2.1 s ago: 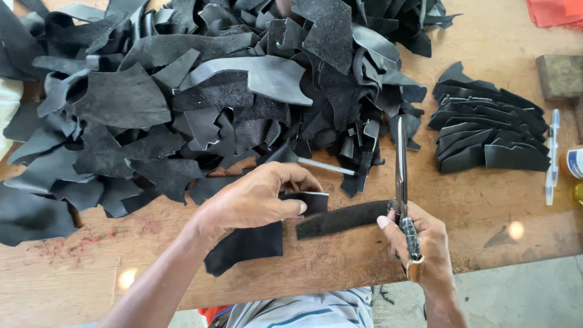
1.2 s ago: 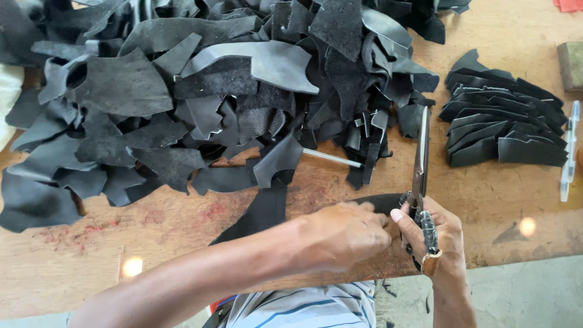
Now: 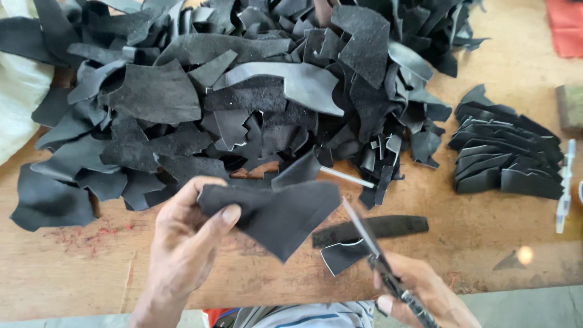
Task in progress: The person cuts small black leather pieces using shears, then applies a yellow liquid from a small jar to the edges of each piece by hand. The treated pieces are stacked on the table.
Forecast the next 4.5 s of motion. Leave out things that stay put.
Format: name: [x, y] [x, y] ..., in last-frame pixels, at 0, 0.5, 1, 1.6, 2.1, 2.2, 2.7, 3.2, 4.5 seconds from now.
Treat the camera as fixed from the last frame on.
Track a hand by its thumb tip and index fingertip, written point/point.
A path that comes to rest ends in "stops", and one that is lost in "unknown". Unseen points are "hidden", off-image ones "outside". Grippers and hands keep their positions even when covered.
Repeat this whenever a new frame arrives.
large metal shears: [380, 261] [374, 234] [373, 227] [375, 222] [377, 219] [378, 219] [377, 220] [382, 216] [455, 177]
tapered black leather piece: [278, 211] [325, 152] [336, 152] [342, 160] [352, 174] [353, 176] [343, 168] [350, 175] [372, 203]
left hand: [232, 211]/[231, 195] [299, 177]/[293, 147] [336, 176]/[324, 138] [340, 178]/[331, 145] [346, 163]/[344, 159] [348, 168]/[346, 164] [340, 155]/[349, 156] [351, 164]/[358, 170] [352, 217]/[355, 207]
right hand: [383, 303]/[388, 291] [361, 266]/[365, 262] [363, 256]/[371, 251] [370, 254]/[364, 239] [365, 250]/[370, 244] [367, 248]/[372, 242] [366, 248]/[373, 246] [369, 233]/[376, 230] [417, 196]/[420, 188]

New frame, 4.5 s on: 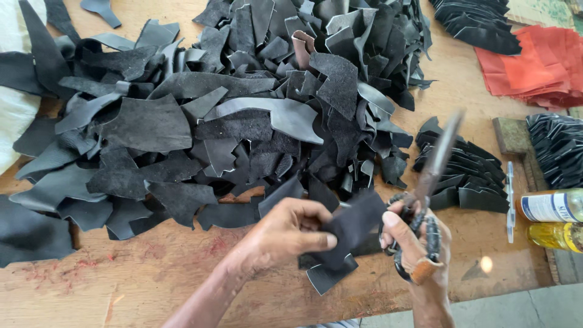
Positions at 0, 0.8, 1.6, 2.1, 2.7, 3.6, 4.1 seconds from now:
large metal shears: [421, 200] [358, 237] [375, 236] [364, 244] [357, 246] [357, 237] [358, 235]
tapered black leather piece: [351, 228] [312, 184] [314, 159] [309, 162] [319, 159] [329, 156] [328, 155]
left hand: [333, 242]/[335, 233] [342, 186]/[323, 180] [317, 172]/[311, 154] [315, 176]/[281, 144] [327, 188]/[324, 155] [340, 186]/[333, 149] [339, 184]/[335, 147]
right hand: [390, 220]/[392, 212] [337, 268]/[339, 253] [361, 273]/[357, 259] [351, 276]/[349, 272] [347, 277]/[345, 272] [341, 264]/[347, 256] [343, 263]/[349, 262]

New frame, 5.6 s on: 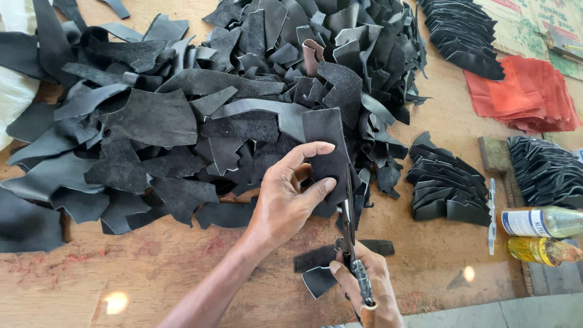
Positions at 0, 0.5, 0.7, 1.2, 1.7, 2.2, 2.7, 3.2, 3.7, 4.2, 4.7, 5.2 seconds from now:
large metal shears: [349, 239] [352, 236] [353, 236] [353, 236] [355, 236] [354, 235] [352, 232] [356, 231] [353, 234] [359, 227] [356, 230] [356, 223]
tapered black leather piece: [327, 159] [334, 165] [333, 165] [335, 166] [336, 167] [335, 168] [332, 169] [337, 179] [335, 182] [340, 193] [338, 195] [338, 201]
left hand: [333, 185]/[334, 149] [340, 194]/[341, 156] [339, 194]/[341, 156] [340, 193]/[343, 156] [338, 192]/[344, 158] [337, 192]/[341, 157] [335, 197]/[341, 158] [339, 205]/[346, 166] [335, 205]/[343, 170] [342, 209]/[349, 175] [340, 211]/[348, 176] [341, 218]/[347, 173]
right hand: [332, 264]/[339, 267] [336, 258]/[341, 256] [338, 260]/[342, 258] [335, 259]/[339, 253] [339, 257]/[343, 256] [338, 254]/[343, 256] [335, 252]/[341, 256] [339, 249]/[341, 248] [337, 250]/[340, 255] [336, 246]/[338, 242] [338, 246]/[337, 247] [334, 244]/[334, 236]

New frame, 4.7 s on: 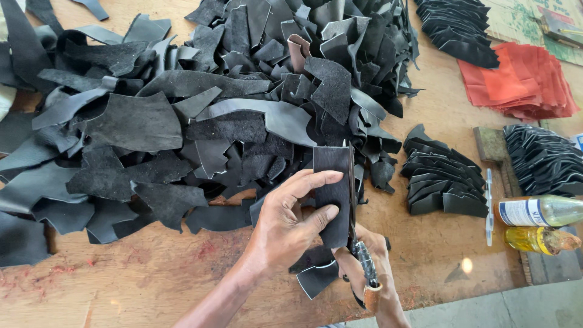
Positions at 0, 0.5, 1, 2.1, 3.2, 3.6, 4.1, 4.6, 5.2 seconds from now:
large metal shears: [353, 230] [353, 222] [351, 224] [358, 183] [355, 178] stops
short black leather piece with pale edge: [317, 280] [317, 280] [317, 280] [317, 280] [296, 259] [302, 259] [297, 258] stops
tapered black leather piece: [332, 196] [332, 202] [330, 203] [260, 264] [242, 263] [242, 263] [242, 275] [257, 256] [264, 259]
left hand: [336, 212]/[343, 176] [337, 219]/[341, 172] [335, 220]/[340, 175] [261, 265]/[264, 239] [170, 251]/[175, 238] [192, 264]/[190, 242] [211, 268]/[210, 253] [254, 274]/[249, 246] [237, 247]/[246, 231]
right hand: [336, 246]/[335, 247] [332, 244]/[332, 235] [329, 237]/[333, 243] [354, 207]/[375, 185] [293, 269]/[299, 253] [298, 270]/[305, 240] [262, 277]/[260, 244] [269, 269]/[265, 238] [284, 268]/[276, 244]

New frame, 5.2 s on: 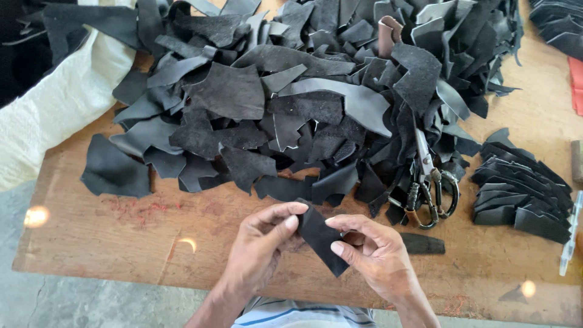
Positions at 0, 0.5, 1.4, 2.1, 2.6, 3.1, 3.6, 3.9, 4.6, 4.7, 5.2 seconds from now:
tapered black leather piece: [321, 237] [326, 235] [334, 220] [337, 226] [339, 224] [340, 225] [339, 219] [342, 223] [338, 228] [339, 230] [318, 215]
left hand: [295, 220]/[304, 207] [301, 214]/[305, 206] [329, 242]/[327, 212] [331, 233]/[329, 221] [333, 239]/[335, 213] [333, 235]/[333, 219] [334, 243]/[331, 206] [326, 239]/[324, 200] [328, 239]/[328, 211] [329, 238]/[328, 217] [314, 224]/[295, 170]
right hand: [334, 249]/[330, 225] [340, 246]/[339, 223] [344, 245]/[344, 217] [336, 233]/[339, 221] [339, 245]/[343, 217] [340, 236]/[342, 219] [337, 238]/[343, 210] [341, 242]/[353, 201] [341, 244]/[343, 218] [339, 241]/[341, 221] [355, 245]/[360, 217]

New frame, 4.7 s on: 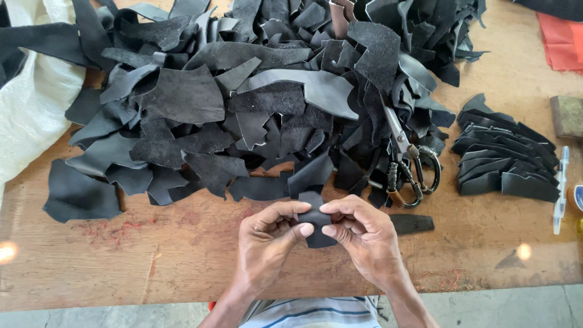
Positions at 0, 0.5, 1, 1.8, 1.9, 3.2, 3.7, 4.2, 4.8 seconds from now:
large metal shears: [404, 149] [404, 149] [404, 149] [404, 149] [404, 149] [404, 149] [389, 156] [409, 180] [370, 237]
short black leather piece with pale edge: [342, 229] [344, 229] [359, 234] [474, 256] [478, 249] [539, 203] stops
tapered black leather piece: [315, 219] [289, 206] [309, 224] [435, 239] [434, 229] [493, 188] stops
thin silver-white pen: hidden hidden hidden [384, 185] [384, 185] [384, 185] [384, 185] [374, 172] [321, 254]
left hand: [312, 228]/[309, 208] [293, 217]/[267, 165] [304, 229]/[284, 196] [310, 228]/[316, 204] [337, 233]/[342, 213] [355, 252]/[374, 235] [331, 230]/[338, 206] [349, 185]/[352, 177] [313, 254]/[313, 237]
right hand: [323, 230]/[323, 210] [341, 232]/[341, 203] [336, 237]/[339, 219] [440, 254]/[448, 247] [446, 249]/[453, 242] [396, 216]/[407, 197] [378, 201]/[387, 178] [403, 229]/[397, 206] [393, 271]/[390, 239]

